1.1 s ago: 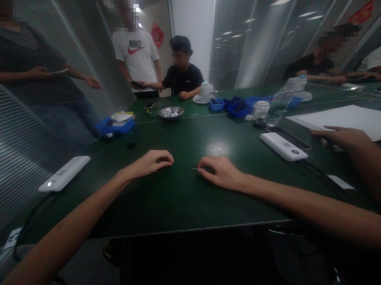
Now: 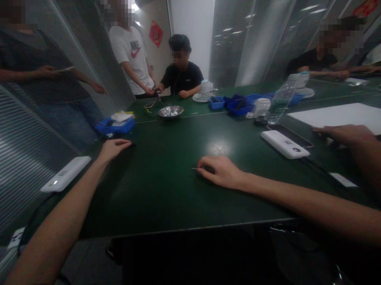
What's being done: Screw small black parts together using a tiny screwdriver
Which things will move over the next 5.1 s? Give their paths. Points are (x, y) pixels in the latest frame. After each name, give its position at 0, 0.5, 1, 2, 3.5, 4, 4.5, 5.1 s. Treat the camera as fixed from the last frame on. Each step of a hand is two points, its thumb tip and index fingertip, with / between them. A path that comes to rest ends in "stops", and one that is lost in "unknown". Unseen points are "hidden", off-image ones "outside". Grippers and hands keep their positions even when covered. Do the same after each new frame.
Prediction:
small black plastic part: (132, 145) (132, 145) (132, 145) hidden (154, 150) (183, 169) (185, 171) (187, 172)
left hand: (132, 145)/(130, 143) (132, 146)/(130, 144) (133, 149)/(133, 148) (134, 144)/(131, 147) (155, 154)/(157, 150) (185, 175)/(187, 171) (186, 176)/(188, 173) (191, 179)/(192, 175)

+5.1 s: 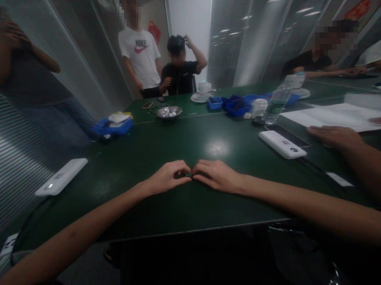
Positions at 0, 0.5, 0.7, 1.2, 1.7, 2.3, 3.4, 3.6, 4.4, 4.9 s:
tiny metal screwdriver: (191, 175) (193, 171) (195, 167) (196, 168) (196, 168) stops
small black plastic part: (186, 173) (185, 170) (183, 166) (185, 169) (159, 156) (137, 144) (138, 144) (138, 144) (138, 144) (152, 151)
left hand: (190, 181)/(191, 176) (187, 174)/(190, 171) (182, 169)/(187, 165) (189, 182)/(192, 176) (173, 163)/(178, 163) (136, 140)/(137, 140) (137, 144)/(135, 142) (137, 145)/(136, 143) (137, 147)/(138, 144) (138, 146)/(137, 147)
right hand: (197, 179)/(195, 176) (199, 174)/(197, 171) (201, 170)/(199, 168) (203, 171)/(200, 169) (203, 171)/(201, 169) (202, 172)/(200, 170) stops

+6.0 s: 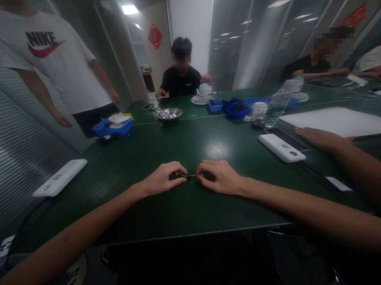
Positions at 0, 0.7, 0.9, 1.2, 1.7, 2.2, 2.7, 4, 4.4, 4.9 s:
small black plastic part: (186, 177) (186, 178) (186, 178) (186, 177) (187, 177) (186, 177) (187, 176) (187, 178) (161, 158) (136, 152)
left hand: (186, 181)/(187, 177) (186, 182)/(187, 178) (186, 181)/(187, 178) (187, 182)/(188, 178) (189, 183)/(191, 175) (188, 182)/(189, 178) (188, 181)/(190, 176) (187, 187)/(192, 179) (162, 162)/(164, 157) (133, 157)/(134, 153)

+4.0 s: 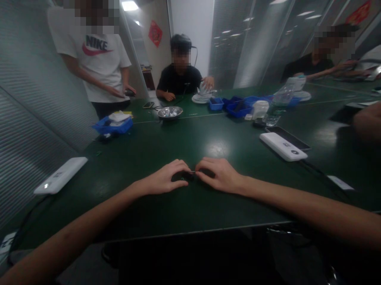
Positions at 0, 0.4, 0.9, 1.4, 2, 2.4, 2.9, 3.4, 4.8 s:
small black plastic part: (188, 177) (161, 156) (137, 150) (135, 150) (135, 150) (135, 150) (135, 150) hidden (182, 174)
left hand: (188, 185)/(193, 177) (163, 160)/(165, 155) (134, 155)/(134, 151) (126, 153)/(126, 151) (132, 148)/(132, 145) (133, 151)/(135, 148) (133, 150)/(135, 150) unknown

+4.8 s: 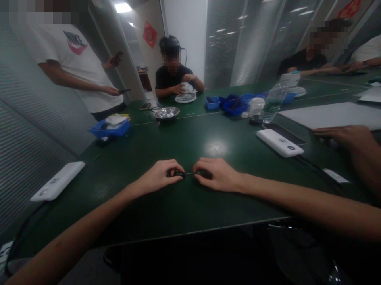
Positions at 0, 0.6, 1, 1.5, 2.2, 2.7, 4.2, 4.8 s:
tiny metal screwdriver: (190, 173) (192, 174) (191, 176) (190, 174) (197, 164) stops
small black plastic part: (180, 174) (184, 176) (184, 176) (186, 176) hidden hidden (133, 153) (135, 155)
left hand: (181, 178)/(183, 174) (185, 180)/(187, 176) (186, 180)/(188, 177) (190, 185)/(192, 175) (186, 181)/(195, 174) (141, 153)/(145, 149) (137, 157)/(136, 153) (131, 151)/(131, 151)
right hand: (198, 177)/(195, 173) (199, 178)/(197, 175) (199, 179)/(196, 177) (196, 177)/(194, 175) (202, 166)/(203, 166) stops

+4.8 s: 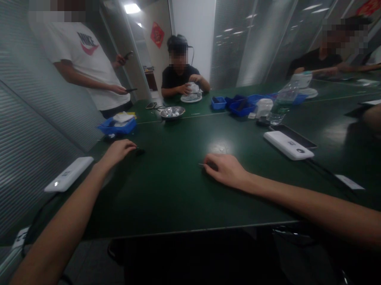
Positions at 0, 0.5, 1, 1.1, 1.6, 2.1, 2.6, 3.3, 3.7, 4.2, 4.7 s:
tiny metal screwdriver: (202, 164) (203, 164) (202, 164) (202, 164) (202, 165) (202, 165) (201, 166) (198, 172) (196, 173) (197, 169) (198, 170)
small black plastic part: (141, 151) (141, 151) (141, 151) (141, 151) (141, 151) (141, 152) (162, 156) (192, 172) (191, 172) (178, 163) (130, 148)
left hand: (138, 148)/(137, 148) (139, 150)/(138, 150) (138, 152)/(138, 151) (138, 152)/(138, 151) (141, 152)/(141, 151) (140, 154)/(143, 150) (159, 158)/(165, 154) (191, 176)/(194, 173) (194, 178)/(196, 174) (174, 165)/(178, 163) (130, 150)/(127, 147)
right hand: (207, 167)/(207, 166) (207, 168)/(207, 166) (206, 167)/(207, 166) (206, 167)/(207, 166) (207, 168)/(207, 166) (206, 168)/(207, 166) (206, 169)/(205, 167) (205, 175)/(202, 172) (201, 176)/(199, 174) (204, 173)/(203, 170) (205, 174)/(203, 171)

